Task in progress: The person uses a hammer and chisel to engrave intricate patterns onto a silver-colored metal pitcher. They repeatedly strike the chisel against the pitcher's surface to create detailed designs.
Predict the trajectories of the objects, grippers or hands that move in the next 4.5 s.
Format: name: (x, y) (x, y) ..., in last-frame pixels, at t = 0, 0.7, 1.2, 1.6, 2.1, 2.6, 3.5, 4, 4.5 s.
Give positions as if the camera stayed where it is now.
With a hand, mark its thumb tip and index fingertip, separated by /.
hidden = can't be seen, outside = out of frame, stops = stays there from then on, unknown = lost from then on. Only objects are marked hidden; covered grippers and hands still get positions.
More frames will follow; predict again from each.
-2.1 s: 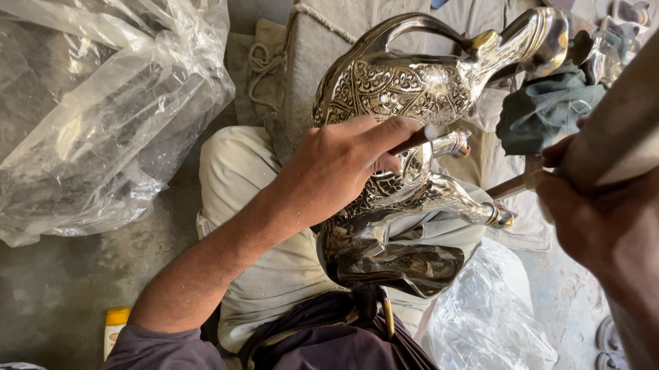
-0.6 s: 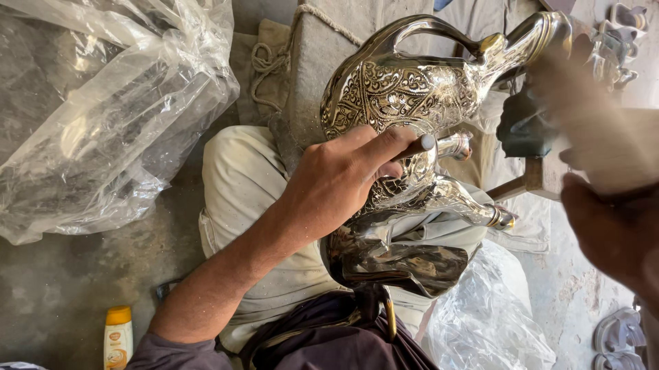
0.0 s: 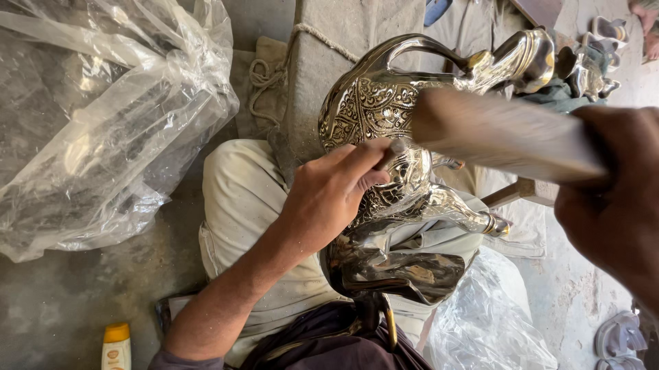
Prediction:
wooden mallet stick: (551, 147) (584, 119) (524, 139) (537, 121) (508, 139) (528, 128) (465, 153) (500, 170) (506, 177)
left hand: (388, 172)/(392, 144) (392, 168)/(386, 141) (395, 169)/(389, 149) (395, 169)/(388, 148) (396, 172)/(392, 149) (394, 179)/(384, 160) (384, 183)/(372, 172) (375, 193)/(367, 191) (369, 195)/(357, 191)
right hand: (573, 168)/(584, 120) (576, 163)/(581, 102) (567, 165)/(552, 122) (547, 159)/(562, 98) (554, 160)/(539, 109) (540, 159)/(545, 100) (500, 148)/(480, 113) (500, 156)/(476, 135) (440, 165)/(443, 128)

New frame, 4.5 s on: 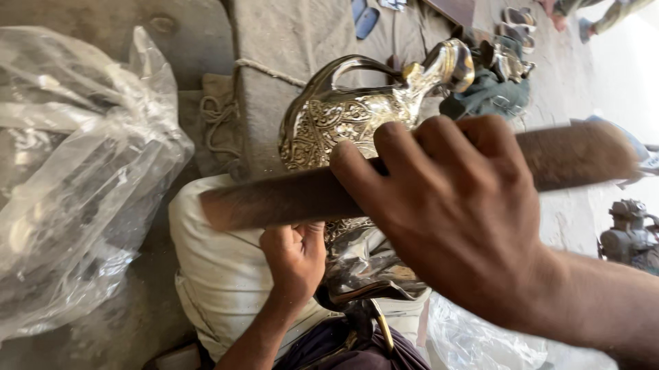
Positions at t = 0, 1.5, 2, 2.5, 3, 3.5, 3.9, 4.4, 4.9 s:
wooden mallet stick: (422, 179) (405, 195) (372, 221) (413, 193) (419, 209) (413, 210) (415, 210) (427, 219) (408, 221)
left hand: (321, 212)/(308, 211) (328, 218)/(319, 215) (335, 230)/(326, 211) (327, 220)/(326, 208) (328, 222)/(330, 207) (333, 223)/(334, 209) (328, 224)/(326, 216) (322, 230)/(321, 224) (319, 228)/(318, 224)
right hand: (366, 179)/(358, 147) (375, 171)/(363, 161) (400, 206)/(387, 187) (444, 197)/(444, 172) (444, 199)/(446, 183) (444, 209)/(444, 195) (444, 205)/(445, 188) (435, 214)/(439, 192) (433, 214)/(429, 188)

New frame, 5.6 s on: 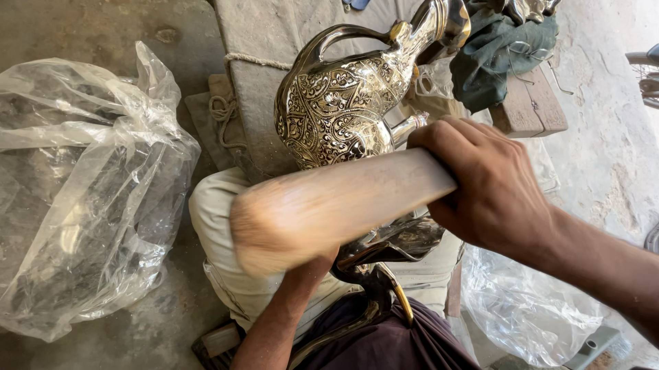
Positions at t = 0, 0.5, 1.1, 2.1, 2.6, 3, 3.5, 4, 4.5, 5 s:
wooden mallet stick: (396, 185) (408, 186) (401, 187) (413, 203) (425, 190) (433, 204) (483, 217) (470, 219) stops
small metal chisel: hidden hidden hidden hidden hidden hidden (222, 266) (246, 246) (296, 192) hidden
left hand: (334, 213)/(334, 204) (335, 209)/(335, 207) (342, 224)/(331, 206) (339, 212)/(335, 209) (345, 221)/(338, 208) (300, 221)/(275, 206) (237, 258)/(230, 260) (265, 242)/(252, 238) (322, 200)/(302, 182) (419, 309)/(410, 274)
right hand: (410, 167)/(407, 141) (436, 173)/(431, 157) (422, 173)/(417, 154) (415, 179)/(414, 165) (404, 176)/(402, 166) (464, 196)/(470, 169) (463, 216)/(457, 218) (448, 226)/(443, 229) (443, 227)/(440, 233) (443, 229)/(440, 234)

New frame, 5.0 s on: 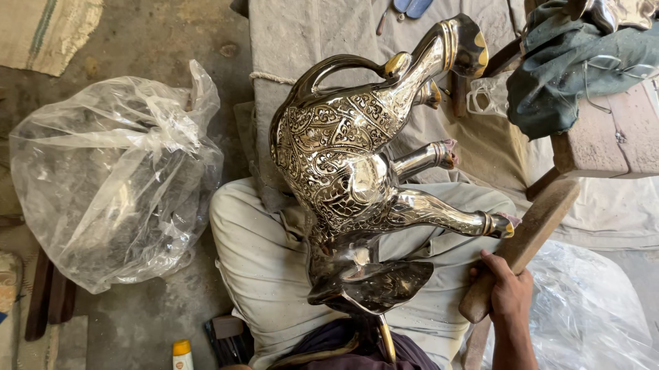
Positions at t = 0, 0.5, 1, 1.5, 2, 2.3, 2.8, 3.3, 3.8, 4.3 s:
wooden mallet stick: (520, 249) (524, 249) (522, 246) (594, 264) (559, 173) (527, 177) (521, 168) (517, 164) (500, 160) (504, 148)
small metal chisel: hidden hidden hidden (337, 190) (365, 186) (366, 184) (368, 186) (368, 178) (360, 178) (365, 176)
left hand: (293, 333)/(290, 300) (298, 361)/(296, 318) (303, 286)/(291, 251) (352, 206)/(346, 174) (362, 204)/(371, 167) (362, 202)/(368, 170) (361, 201)/(371, 172) (352, 196)/(365, 166) (345, 187)/(360, 164) (358, 193)/(367, 166)
right hand: (487, 253)/(486, 257) (491, 255)/(489, 259) (490, 255)/(488, 258) (554, 254)/(578, 245) (497, 222)/(532, 184) (508, 194)/(536, 162) (499, 178)/(516, 150) (509, 175)/(517, 151) (515, 178)/(517, 140) (512, 161)/(504, 125)

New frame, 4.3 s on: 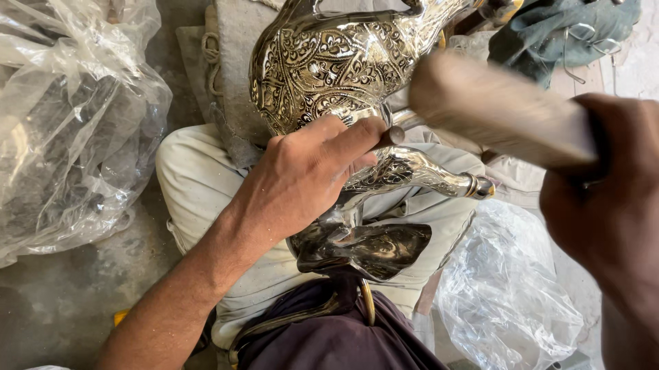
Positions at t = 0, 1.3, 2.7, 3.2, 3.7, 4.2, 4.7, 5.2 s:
wooden mallet stick: (551, 132) (540, 124) (581, 90) (574, 94) (496, 124) (434, 110) (484, 112) (461, 120)
small metal chisel: (382, 140) hidden (361, 140) (349, 132) (311, 143) (327, 141) hidden hidden
left hand: (364, 158)/(392, 128) (378, 149)/(381, 118) (369, 157)/(364, 117) (360, 151)/(352, 122) (329, 145)/(318, 137) (342, 148)/(331, 138) (343, 150)/(331, 133) (344, 146)/(334, 132)
right hand: (551, 147)/(564, 105) (584, 137)/(585, 105) (551, 125)/(585, 68) (548, 109)/(590, 59) (534, 162)/(541, 73) (465, 143)/(446, 19) (516, 108)/(451, 71) (501, 102)/(430, 70)

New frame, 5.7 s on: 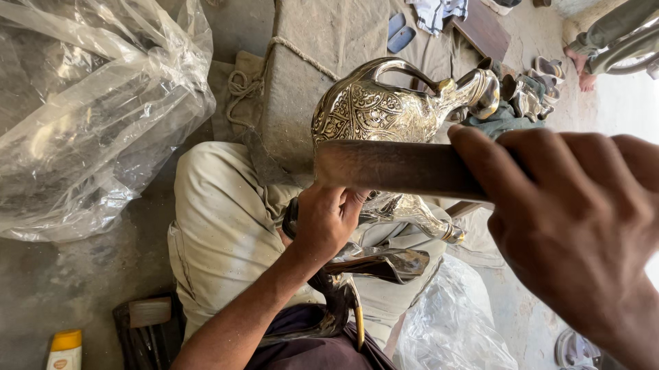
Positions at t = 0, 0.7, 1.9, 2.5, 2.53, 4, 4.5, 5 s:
wooden mallet stick: (484, 173) (481, 173) (432, 171) (463, 176) (463, 175) (440, 198) (420, 219) (486, 193)
left hand: (369, 185)/(360, 175) (366, 187)/(358, 178) (351, 204)/(342, 214) (356, 198)/(352, 192) (357, 198)/(354, 193) (364, 207)/(359, 193) stops
right hand: (494, 160)/(460, 130) (493, 162)/(467, 148) (456, 158)/(466, 152) (459, 155)/(467, 154) (454, 156)/(457, 151) (436, 171)/(448, 161) (415, 190)/(422, 172) (409, 188)/(435, 174)

